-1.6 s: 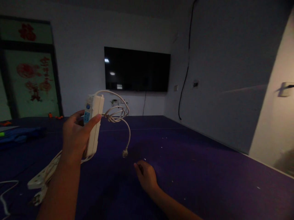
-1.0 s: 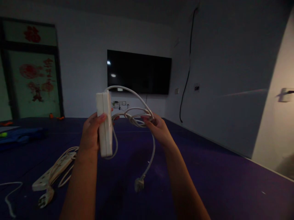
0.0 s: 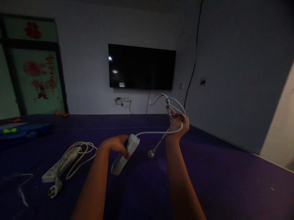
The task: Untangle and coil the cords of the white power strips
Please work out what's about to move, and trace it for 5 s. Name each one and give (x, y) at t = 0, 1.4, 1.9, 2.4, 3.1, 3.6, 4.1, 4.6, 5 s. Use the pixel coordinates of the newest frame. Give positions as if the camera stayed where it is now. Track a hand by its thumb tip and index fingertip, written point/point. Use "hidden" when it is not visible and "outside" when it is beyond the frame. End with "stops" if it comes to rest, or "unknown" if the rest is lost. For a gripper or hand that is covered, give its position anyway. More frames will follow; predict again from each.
white power strip with blue sockets and cord: (125, 155) (132, 164) (133, 164) (133, 168) (134, 165) (136, 162) (136, 162) (135, 162) (135, 159)
left hand: (128, 160)/(134, 146) (127, 136)/(126, 125) (125, 126)/(123, 131) (119, 121)/(120, 123) (127, 123)/(122, 130) (139, 127)/(140, 128) (132, 126)/(130, 131) (139, 131)/(139, 132) (134, 129)/(134, 129)
right hand: (180, 114)/(176, 116) (151, 117)/(147, 118) (149, 119)/(150, 114) (140, 136)/(138, 129) (146, 119)/(143, 119) (141, 121)/(137, 121) (149, 120)/(147, 121) (150, 117)/(146, 118) (162, 122)/(160, 121)

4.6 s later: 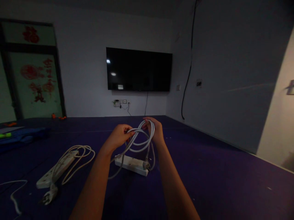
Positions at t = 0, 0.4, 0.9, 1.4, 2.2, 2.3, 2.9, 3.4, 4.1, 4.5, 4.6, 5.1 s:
white power strip with blue sockets and cord: (132, 164) (132, 162) (132, 166) (132, 165) (130, 165) (130, 166) (128, 166) (129, 165) (128, 163) (129, 166) (128, 165) (126, 166)
left hand: (136, 134)/(135, 134) (131, 131)/(130, 131) (134, 132)/(135, 131) (133, 133)/(132, 133) (127, 125)/(127, 128) (127, 125)/(126, 127) (129, 125)/(129, 126) (132, 126)/(132, 126) (106, 110)/(105, 112) (69, 108)/(70, 106) (58, 109)/(59, 105) (81, 107)/(83, 106)
right hand: (146, 119)/(143, 120) (159, 124)/(157, 123) (149, 123)/(139, 130) (160, 121)/(155, 123) (164, 127)/(163, 125) (162, 133)/(160, 131) (165, 134)/(158, 131) (137, 132)/(138, 138) (162, 133)/(160, 132) (163, 141)/(163, 138) (163, 142)/(163, 139) (142, 129)/(141, 125)

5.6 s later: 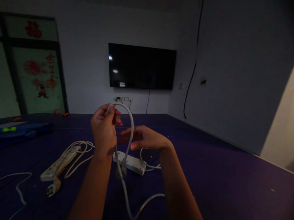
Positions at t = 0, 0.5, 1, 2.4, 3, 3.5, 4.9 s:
white power strip with blue sockets and cord: (130, 163) (131, 163) (131, 163) (110, 120) (110, 124) (61, 112) (136, 131)
left hand: (115, 104)/(115, 107) (128, 108)/(127, 108) (137, 170)/(141, 156) (105, 110)/(115, 116) (99, 112)/(114, 117) (31, 101)/(62, 96) (132, 114)/(145, 125)
right hand: (128, 150)/(117, 137) (122, 142)/(124, 147) (179, 112)/(178, 118) (154, 109)/(151, 105) (150, 113)/(149, 115) unknown

